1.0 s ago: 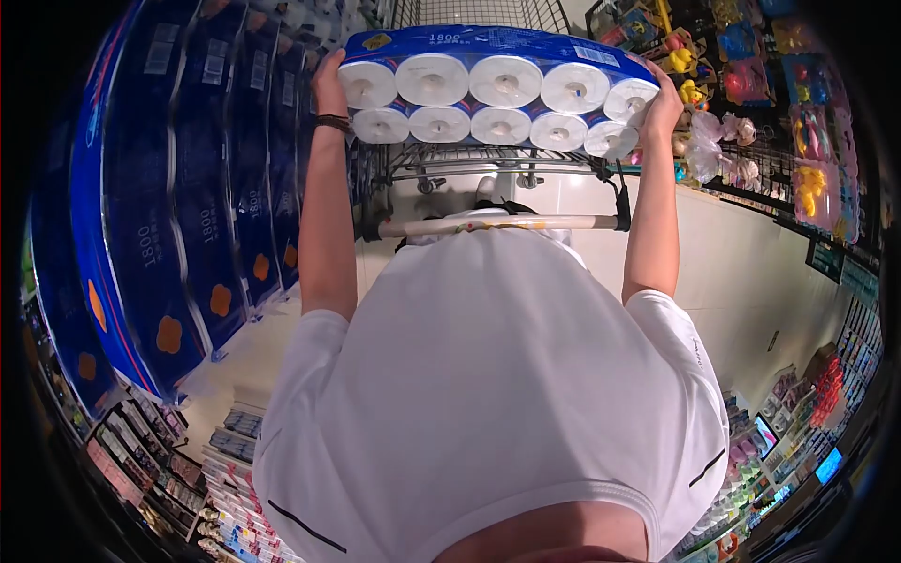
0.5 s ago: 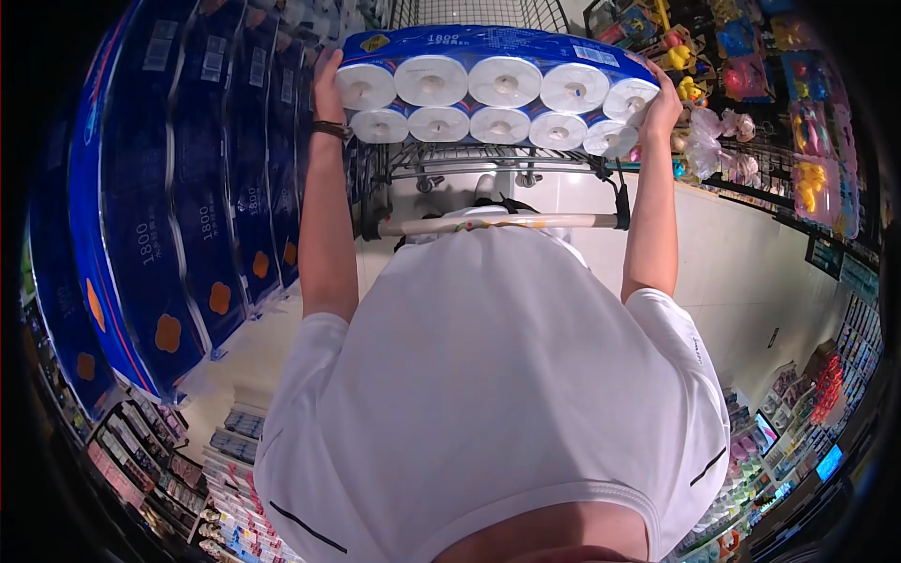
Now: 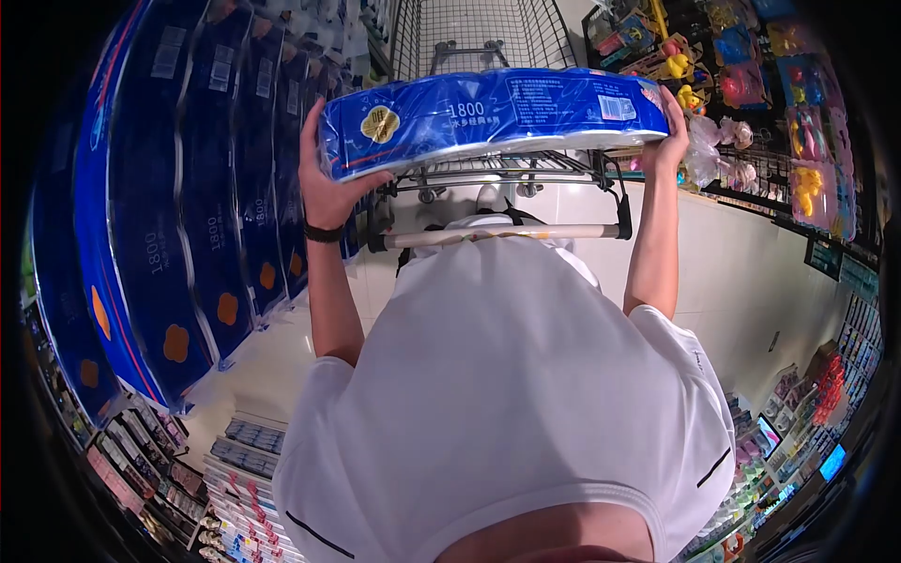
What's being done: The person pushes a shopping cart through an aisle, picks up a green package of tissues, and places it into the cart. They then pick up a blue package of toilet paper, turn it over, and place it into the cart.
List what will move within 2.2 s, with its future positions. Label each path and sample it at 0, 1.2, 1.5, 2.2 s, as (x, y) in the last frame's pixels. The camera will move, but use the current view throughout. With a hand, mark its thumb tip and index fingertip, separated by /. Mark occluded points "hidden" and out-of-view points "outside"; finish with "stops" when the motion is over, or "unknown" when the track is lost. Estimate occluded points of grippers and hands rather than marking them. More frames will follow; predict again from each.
blue package of toilet paper: (493, 118) (451, 142) (454, 137) (453, 96)
left hand: (396, 177)/(329, 101) (515, 167)/(535, 140) (511, 185)/(527, 146) (418, 137)/(403, 109)
right hand: (671, 104)/(661, 86) (510, 117)/(508, 113) (522, 139)/(523, 119) (557, 130)/(563, 117)

